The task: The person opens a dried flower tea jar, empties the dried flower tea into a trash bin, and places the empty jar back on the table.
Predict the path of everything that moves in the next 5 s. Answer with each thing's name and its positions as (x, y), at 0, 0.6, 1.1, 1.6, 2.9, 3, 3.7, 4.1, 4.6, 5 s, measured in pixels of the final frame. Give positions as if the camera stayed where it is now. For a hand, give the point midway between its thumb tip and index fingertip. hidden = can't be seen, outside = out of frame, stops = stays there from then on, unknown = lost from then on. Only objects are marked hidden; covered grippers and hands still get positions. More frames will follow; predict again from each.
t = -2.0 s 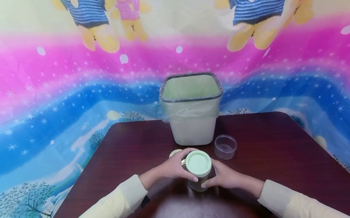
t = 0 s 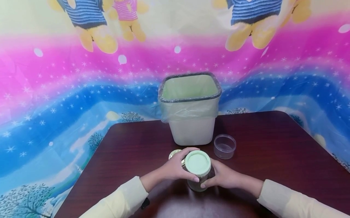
light green jar lid: (197, 162) (197, 162) (197, 159) (180, 147) (159, 145) (159, 146) (160, 150) stops
left hand: (202, 165) (202, 164) (201, 160) (185, 148) (161, 146) (161, 147) (162, 151) (162, 151) (162, 152) (162, 148)

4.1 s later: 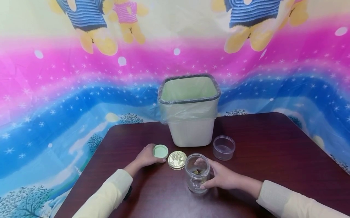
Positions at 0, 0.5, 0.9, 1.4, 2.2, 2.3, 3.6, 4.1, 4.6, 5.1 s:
clear tea jar: (197, 174) (197, 174) (197, 174) (197, 174) (197, 174) (197, 174) (198, 173) (207, 164) (222, 144) (239, 112)
dried flower tea: (197, 173) (197, 173) (198, 173) (197, 173) (197, 173) (197, 173) (198, 174) (206, 169) (221, 149) (238, 121)
left hand: (161, 153) (162, 153) (161, 149) (160, 132) (157, 98) (157, 95) (162, 91) stops
right hand: (199, 175) (199, 175) (199, 174) (199, 174) (199, 174) (199, 174) (200, 173) (209, 164) (224, 145) (241, 114)

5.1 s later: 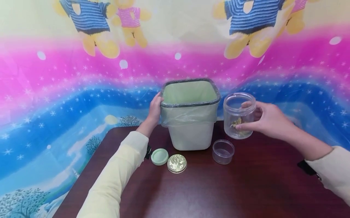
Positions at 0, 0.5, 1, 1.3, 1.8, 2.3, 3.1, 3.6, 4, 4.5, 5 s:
clear tea jar: (239, 116) (239, 84) (223, 71) (218, 69) (211, 72) (211, 71) (214, 71) (212, 71) (210, 71) (207, 72) (204, 73)
dried flower tea: (238, 125) (244, 100) hidden hidden hidden hidden hidden (205, 92) hidden hidden hidden
right hand: (241, 118) (239, 85) (226, 70) (220, 71) (214, 69) (211, 68) (211, 69) (209, 70) (205, 72) (201, 74) (198, 77)

